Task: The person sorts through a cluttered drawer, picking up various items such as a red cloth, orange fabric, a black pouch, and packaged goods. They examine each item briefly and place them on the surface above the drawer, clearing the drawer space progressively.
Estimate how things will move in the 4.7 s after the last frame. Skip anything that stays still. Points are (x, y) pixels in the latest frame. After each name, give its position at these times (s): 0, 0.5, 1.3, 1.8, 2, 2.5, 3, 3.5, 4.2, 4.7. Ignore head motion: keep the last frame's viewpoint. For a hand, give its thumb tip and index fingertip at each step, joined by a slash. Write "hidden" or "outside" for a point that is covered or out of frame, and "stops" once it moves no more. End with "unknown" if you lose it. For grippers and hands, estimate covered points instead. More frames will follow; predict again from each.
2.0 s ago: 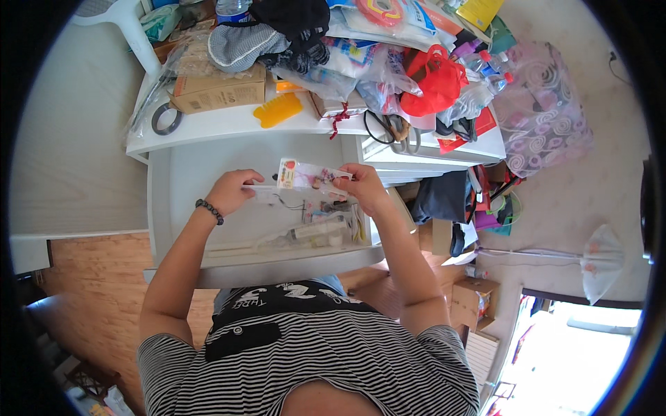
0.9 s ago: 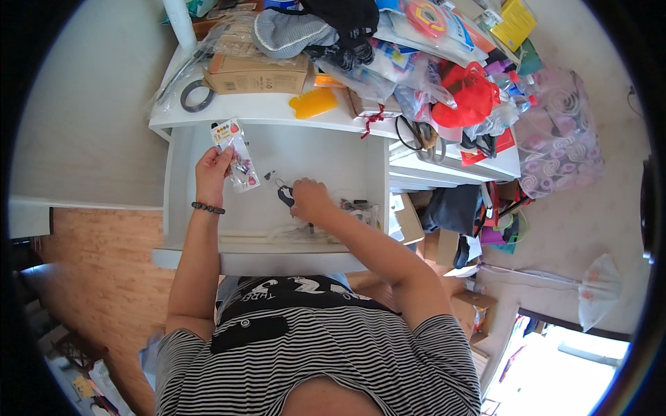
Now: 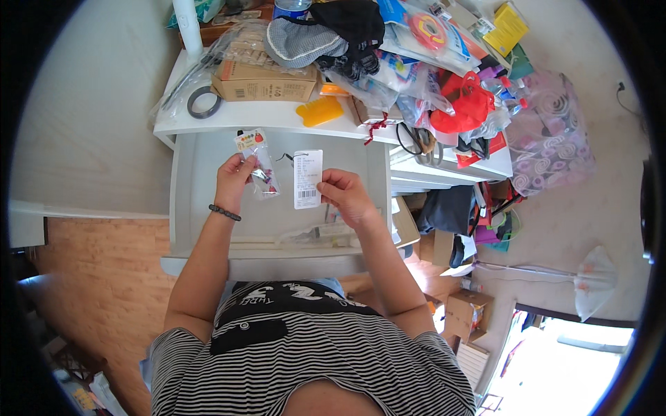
clear accessory packet with strawberry card: (258, 164) (268, 173) (257, 169) (250, 167) (256, 158) stops
white barcode tags with small clear bag: (307, 179) (297, 174) (298, 167) (304, 167) (307, 171) (264, 187) (275, 179) (272, 176) (276, 187) (275, 173)
clear bag of blue and pink packets: (333, 213) (333, 213) (333, 213) (333, 213) (333, 213) (336, 208) (318, 185) (309, 184) (322, 179) (308, 175)
left hand: (253, 158)/(255, 160) (267, 166)/(268, 170) (256, 162)/(257, 164) (248, 160)/(244, 157) (240, 159)/(226, 147) (273, 171)/(281, 170) (293, 184)/(294, 177) (302, 187)/(293, 175) (296, 179)/(296, 169) (302, 177)/(298, 167)
right hand: (319, 186)/(313, 183) (308, 182)/(304, 178) (309, 177)/(305, 173) (314, 177)/(310, 173) (317, 179)/(315, 177) (345, 202)/(346, 195) (334, 169)/(330, 162) (325, 183)/(321, 171) (334, 178)/(336, 171) (322, 185)/(321, 171)

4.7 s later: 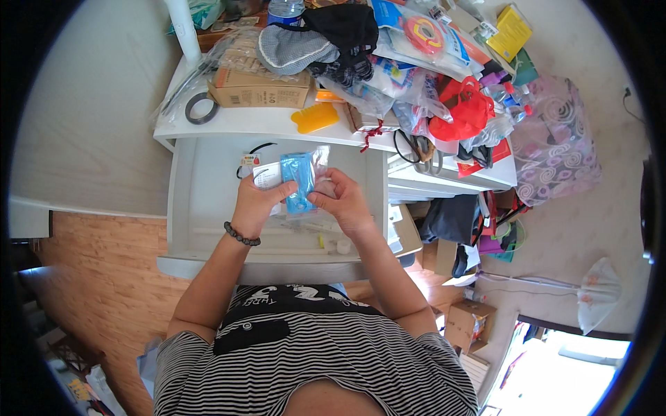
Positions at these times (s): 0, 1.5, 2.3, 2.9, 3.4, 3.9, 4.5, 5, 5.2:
white barcode tags with small clear bag: (267, 180) (248, 186) (255, 188) (247, 184) stops
large syringe in clear wrapper: (319, 233) (319, 233) (319, 233) (319, 233) (313, 207) (416, 86) (373, 32) (379, 51) (379, 51)
left hand: (293, 184)/(291, 174) (256, 171)/(262, 170) (266, 174)/(271, 177) (257, 170)/(263, 172) (250, 167)/(256, 168) (253, 168)/(259, 167) stops
right hand: (314, 193)/(314, 178) (352, 201)/(352, 193) (337, 186)/(339, 186) (310, 185)/(311, 177) (331, 218)/(329, 212) (420, 129)/(425, 105) (366, 38)/(380, 13) (359, 190)/(359, 183) (355, 218)/(352, 214)

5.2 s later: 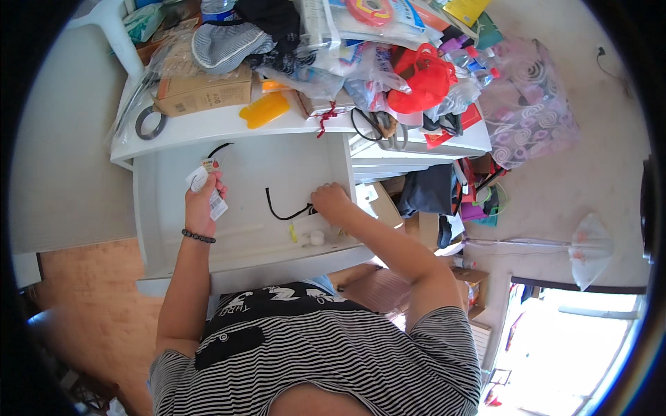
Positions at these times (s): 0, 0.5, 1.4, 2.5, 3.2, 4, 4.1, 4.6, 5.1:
white barcode tags with small clear bag: (207, 191) (201, 192) (198, 191) (245, 184) (234, 186) (229, 180) stops
small black block: (316, 206) (407, 158) (421, 134) hidden hidden hidden hidden hidden hidden
white folded paper packet: (338, 221) (338, 221) (338, 221) (277, 186) (261, 186) stops
small white jar in clear bag: (316, 238) (316, 238) (316, 238) (316, 238) (316, 238) (316, 238) (316, 238) (312, 202) (316, 193)
left hand: (213, 173)/(219, 174) (207, 175)/(213, 175) (204, 173)/(211, 173) (269, 193)/(266, 188) (254, 189)/(253, 188) (253, 183)/(249, 175) stops
right hand: (325, 205)/(321, 201) (391, 159)/(392, 152) (413, 141)/(421, 130) (302, 198)/(303, 190) (311, 198)/(308, 192) (294, 210)/(297, 198) (299, 221)/(300, 207) (319, 187)/(308, 189) (313, 205)/(312, 173)

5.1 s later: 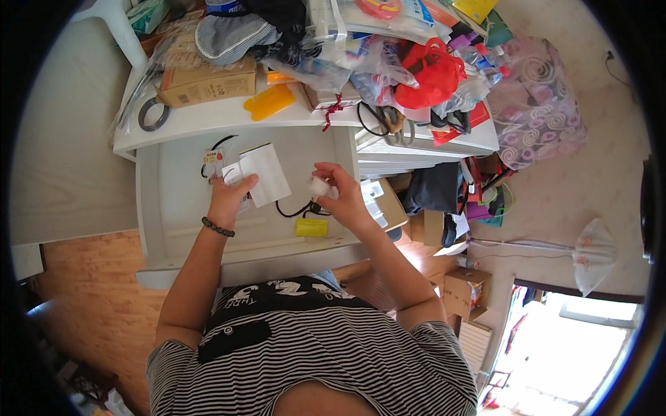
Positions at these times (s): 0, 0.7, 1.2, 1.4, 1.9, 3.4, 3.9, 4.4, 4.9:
white barcode tags with small clear bag: (232, 176) (251, 183) (277, 183) (266, 183) (236, 192) (248, 181) (222, 183) (208, 184) (197, 185)
white folded paper packet: (265, 175) (282, 185) (340, 170) (454, 147) (466, 124) hidden hidden hidden hidden
small white jar in clear bag: (321, 187) (287, 193) (364, 172) (473, 153) hidden hidden hidden hidden hidden
metal tool with round black handle: hidden hidden hidden hidden hidden (302, 191) (270, 182) (276, 139) (220, 107)
bent black strap: (317, 210) (317, 210) (317, 210) (317, 210) (317, 210) (261, 187) (247, 191) (238, 178) (219, 175)
left hand: (255, 177)/(252, 165) (268, 184)/(273, 174) (296, 185)/(299, 183) (285, 184)/(288, 185) (252, 186)/(253, 186) (258, 195)/(252, 191) (240, 191)/(240, 190) (227, 181)/(227, 181) (213, 179)/(213, 178)
right hand: (317, 200)/(317, 168) (287, 198)/(283, 174) (353, 181)/(358, 160) (466, 152)/(477, 144) (472, 123)/(477, 124) (306, 190)/(306, 181) (287, 181)/(287, 176) (287, 142)/(288, 135) (271, 127)/(266, 114)

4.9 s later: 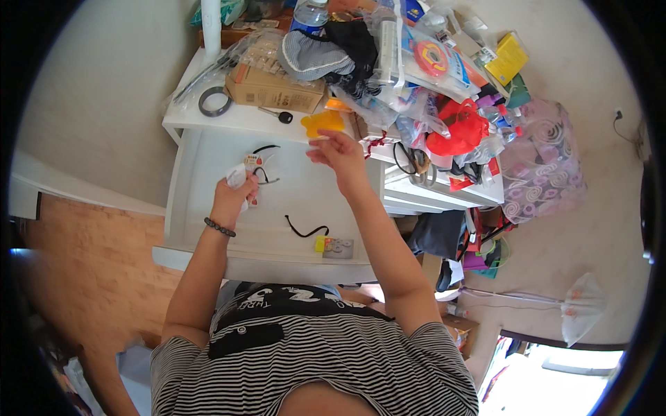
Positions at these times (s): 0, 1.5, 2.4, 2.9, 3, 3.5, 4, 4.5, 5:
clear accessory packet with strawberry card: (253, 163) (246, 161) (248, 185) (252, 212) stops
white barcode tags with small clear bag: (237, 180) (244, 178) (233, 184) (245, 185) (255, 190) (240, 188) (240, 187) (252, 185) (249, 188)
wavy black strap: (305, 234) (258, 203) (257, 186) (266, 181) (279, 192) (256, 183) (257, 186) (270, 212) (275, 188)
bent black strap: (262, 177) hidden (245, 165) (262, 176) (274, 185) (257, 174) (258, 177) hidden hidden
curved black strap: (264, 148) (264, 148) (279, 166) (281, 170) (278, 162) hidden hidden hidden hidden
left hand: (255, 179)/(253, 178) (255, 185)/(255, 181) (250, 173)/(252, 176) (263, 186)/(267, 178) (271, 197)/(278, 185) (254, 178)/(259, 177) (256, 180)/(261, 179) (267, 197)/(269, 189) (266, 188)/(267, 186)
right hand: (320, 146)/(317, 133) (256, 185)/(251, 170) (283, 167)/(281, 163) (285, 166)/(283, 162) (280, 161)/(278, 156) (266, 203)/(262, 201) (267, 212)/(258, 213) (271, 203)/(266, 182) (289, 181)/(289, 176)

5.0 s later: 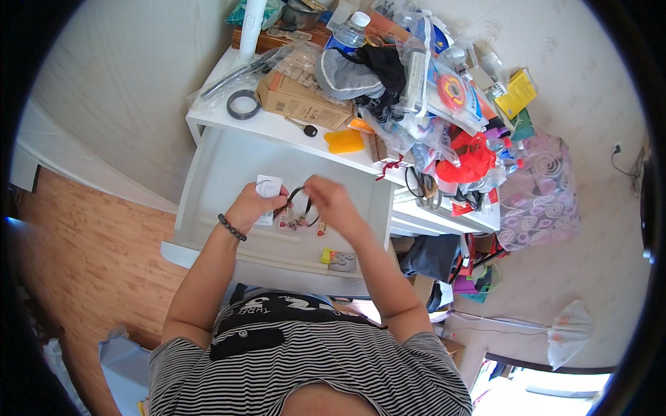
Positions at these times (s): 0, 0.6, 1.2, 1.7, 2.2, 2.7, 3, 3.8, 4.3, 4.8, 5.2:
white barcode tags with small clear bag: (267, 194) (261, 193) (263, 191) (269, 197) (274, 197) (311, 178) (314, 180) (319, 177) stops
wavy black strap: (296, 198) (332, 129) (347, 135) stops
left hand: (285, 197)/(285, 194) (278, 187)/(278, 188) (249, 162)/(280, 169) (257, 168)/(291, 174) (270, 176)/(284, 162) (266, 175)/(284, 161) (275, 183)/(285, 167) (276, 189)/(284, 175) (282, 192)/(289, 183) (280, 190)/(286, 185) (281, 190)/(283, 192)
right hand: (309, 192)/(309, 187) (349, 142)/(351, 131) (291, 198)/(291, 185) (292, 190)/(293, 187) (286, 201)/(292, 198) (313, 186)/(314, 182) (316, 187)/(315, 183) (328, 173)/(316, 169) stops

